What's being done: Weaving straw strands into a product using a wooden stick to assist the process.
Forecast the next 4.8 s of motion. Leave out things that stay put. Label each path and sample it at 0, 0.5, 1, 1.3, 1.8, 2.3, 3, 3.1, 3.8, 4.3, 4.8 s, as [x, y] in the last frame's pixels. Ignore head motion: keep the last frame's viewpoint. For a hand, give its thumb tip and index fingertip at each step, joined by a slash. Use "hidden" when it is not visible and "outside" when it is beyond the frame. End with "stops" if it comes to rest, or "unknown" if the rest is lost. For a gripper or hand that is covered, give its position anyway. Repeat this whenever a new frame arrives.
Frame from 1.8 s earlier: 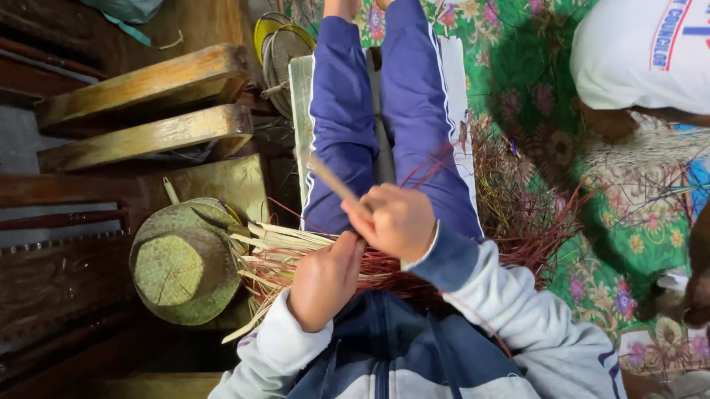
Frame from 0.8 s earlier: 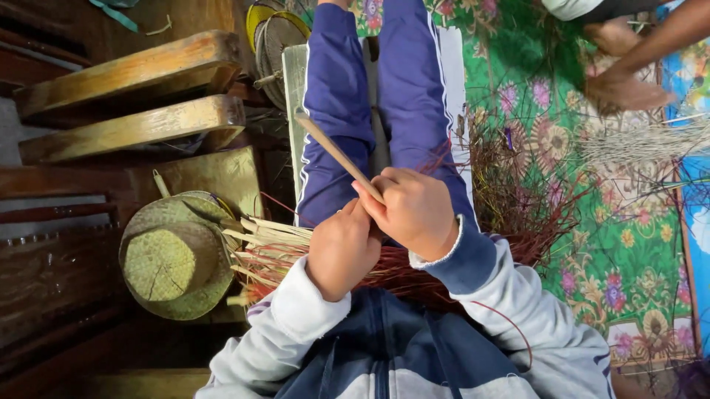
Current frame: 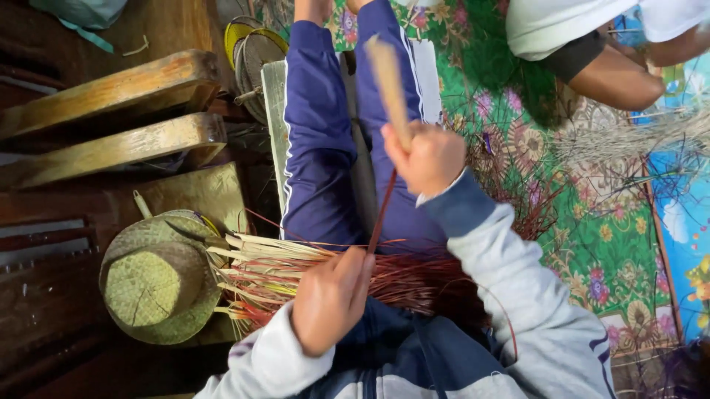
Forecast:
flat wooden stick: [395, 111] [352, 157] [345, 145] [439, 61] [472, 226] [385, 238] [405, 282] [407, 280] [491, 75] [327, 214] [349, 125]
small bunch of red straw strands: [383, 211] [358, 226] [365, 224] [398, 199] [347, 193] [341, 185] [390, 198] [393, 195] [387, 204] [352, 239] [355, 221]
left hand: [370, 263]/[358, 275] [351, 240]/[338, 255] [366, 253]/[355, 264] [364, 273]/[353, 290] [325, 219]/[334, 240] [322, 215]/[337, 226] [356, 235]/[362, 260] [357, 235]/[364, 262] [338, 282]/[332, 286] [344, 249]/[343, 245] [345, 265]/[343, 269]
right hand: [386, 130]/[408, 148] [358, 211]/[349, 197] [345, 167]/[374, 179] [429, 83]/[453, 108] [406, 222]/[374, 210] [366, 223]/[356, 207] [368, 274]/[357, 230] [362, 244]/[361, 230] [467, 73]/[457, 99] [327, 224]/[356, 234] [342, 149]/[368, 162]

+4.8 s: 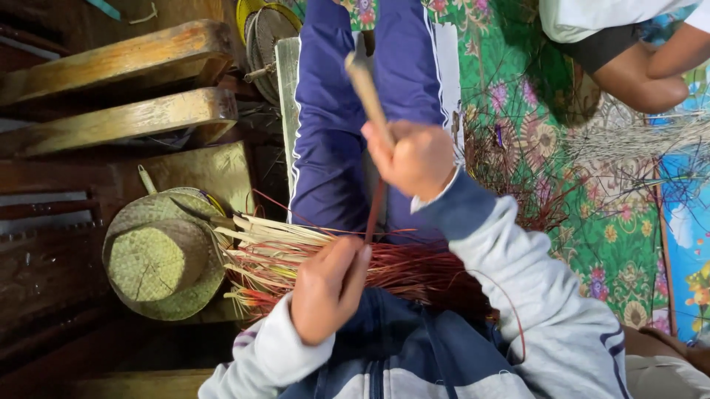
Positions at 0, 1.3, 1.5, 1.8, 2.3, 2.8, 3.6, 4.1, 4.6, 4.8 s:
flat wooden stick: [374, 109] [429, 109] [482, 62] [438, 113] [310, 196] [398, 100] [357, 164] [471, 62] [335, 189] [361, 130]
small bunch of red straw strands: [376, 208] [378, 197] [400, 181] [370, 200] [388, 190] [354, 206] [377, 225] [409, 186] [365, 238] [382, 225]
left hand: [365, 253]/[363, 257] [364, 241]/[369, 253] [362, 254]/[369, 266] [332, 239]/[330, 233] [333, 253]/[332, 257] [306, 277]/[305, 276] [371, 234]/[367, 238] [369, 266]/[359, 278] [355, 249]/[357, 249] [376, 272]/[377, 276]
right hand: [365, 133]/[391, 148] [396, 107]/[417, 141] [456, 51]/[458, 86] [403, 144]/[376, 141] [322, 211]/[345, 217] [385, 113]/[405, 135] [362, 177]/[384, 194] [453, 73]/[468, 99] [339, 201]/[370, 216] [356, 153]/[386, 166]

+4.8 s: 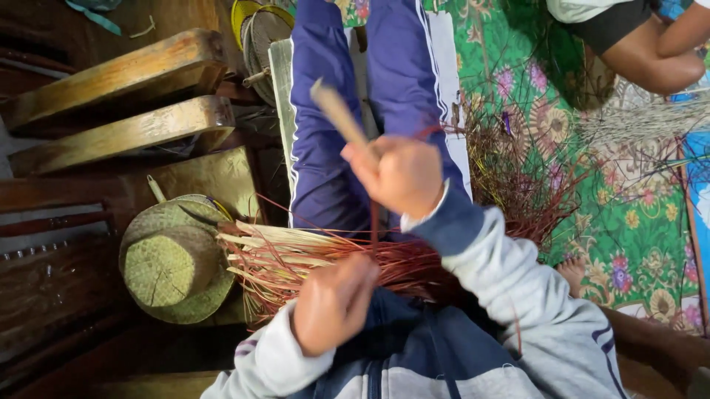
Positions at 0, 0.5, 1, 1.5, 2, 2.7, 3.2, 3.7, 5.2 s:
flat wooden stick: [351, 131] [476, 119] [346, 206] [463, 65] [300, 216] [415, 89] [382, 110] [359, 164] [349, 216]
small bunch of red straw strands: [375, 227] [356, 181] [388, 156] [397, 199] [390, 193] [368, 212] [342, 186] [364, 210] [353, 231]
left hand: [370, 275]/[371, 279] [312, 221]/[310, 239] [335, 228]/[343, 243] [366, 286]/[373, 301] [326, 266]/[327, 263] [330, 286]/[326, 296] [361, 233]/[322, 163] [370, 217]/[368, 211] [354, 228]/[346, 229]
right hand: [347, 154]/[378, 165] [432, 129]/[407, 122] [323, 190]/[318, 194] [435, 61]/[451, 88] [310, 237]/[327, 239] [397, 102]/[422, 129] [372, 133]/[401, 160] [355, 178]/[381, 195] [356, 204]/[366, 221]

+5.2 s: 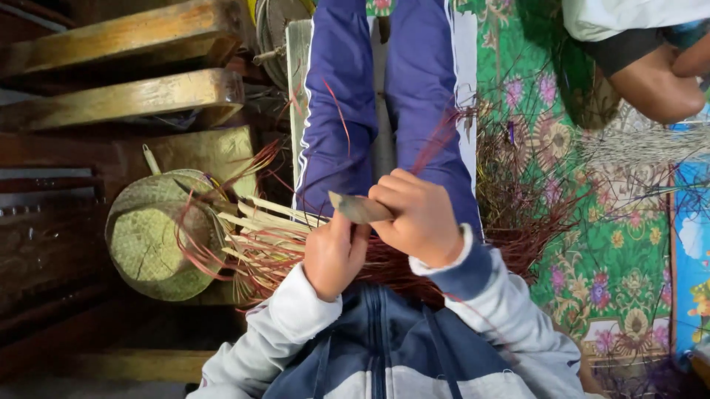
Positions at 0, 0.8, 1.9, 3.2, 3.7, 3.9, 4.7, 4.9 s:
flat wooden stick: [364, 209] [528, 73] [463, 61] [423, 61] [349, 166] [339, 195] [481, 56] [402, 113]
small bunch of red straw strands: [364, 225] [372, 188] [396, 185] [392, 198] [356, 186] [362, 212] [407, 186] [376, 205]
left hand: [364, 222]/[355, 223] [342, 218]/[357, 239] [367, 238]/[376, 258] [363, 277]/[360, 274] [373, 228]/[353, 179] [364, 220]/[358, 215] [364, 261]/[356, 263] [358, 232]/[349, 237]
right hand: [372, 198]/[381, 217] [483, 71]/[456, 76] [431, 66]/[448, 100] [407, 85]/[429, 114] [362, 161]/[389, 190] [359, 179]/[383, 197] [467, 65]/[473, 79] [388, 167]/[392, 151]

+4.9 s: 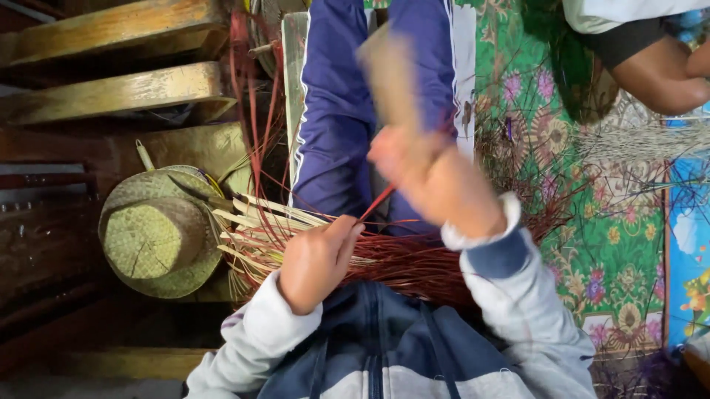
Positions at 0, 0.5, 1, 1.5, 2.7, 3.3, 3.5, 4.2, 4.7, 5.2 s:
flat wooden stick: [402, 111] [360, 124] [497, 67] [414, 224] [501, 60] [346, 188] [390, 135] [409, 119] [399, 119] [503, 47]
small bunch of red straw strands: [375, 204] [379, 221] [370, 173] [357, 211] [410, 191] [362, 225] [382, 220] [374, 189] [385, 203] [422, 243]
left hand: [356, 231]/[347, 236] [377, 251]/[366, 255] [338, 218]/[358, 232] [353, 214]/[353, 228] [356, 256]/[344, 260] [355, 251]/[352, 255] [370, 269]/[360, 269] [377, 224]/[360, 163] [385, 222]/[385, 222] [395, 341]/[408, 349]
right hand: [387, 166]/[391, 149] [355, 158]/[380, 173] [467, 70]/[444, 71] [346, 223]/[361, 219] [480, 85]/[485, 78] [344, 205]/[373, 219] [372, 154]/[399, 176] [381, 154]/[408, 176] [375, 146]/[405, 173] [473, 55]/[479, 96]

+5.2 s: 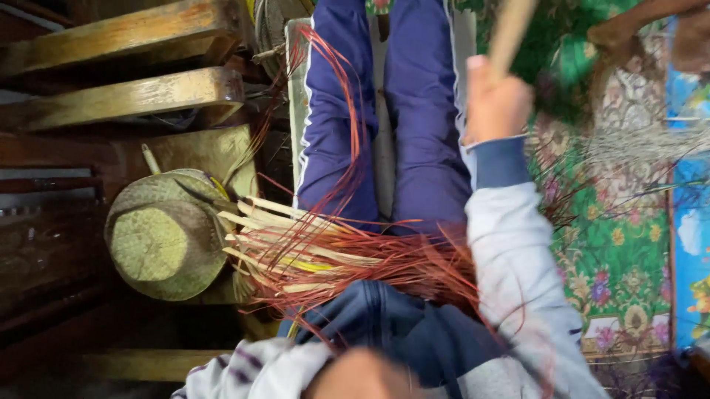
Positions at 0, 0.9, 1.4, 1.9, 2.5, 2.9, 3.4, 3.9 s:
flat wooden stick: [505, 50] [387, 186] [366, 181] [412, 188] [370, 175] [384, 172] [543, 150] [451, 170]
small bunch of red straw strands: [427, 244] [289, 140] [370, 207] [377, 205] [394, 190] [373, 193] [378, 163] [360, 166]
left hand: [401, 340]/[415, 348] [289, 172]/[308, 170] [369, 213]/[367, 231] [344, 210]/[339, 232] [368, 206]/[371, 202] [359, 189]/[361, 183] [286, 180]/[295, 169] [338, 189]/[341, 188]
right hand: [475, 58]/[481, 98] [391, 203]/[387, 210] [379, 193]/[389, 236] [430, 172]/[419, 218] [383, 202]/[377, 206] [391, 190]/[395, 219] [552, 158]/[543, 184] [471, 178]/[427, 226]

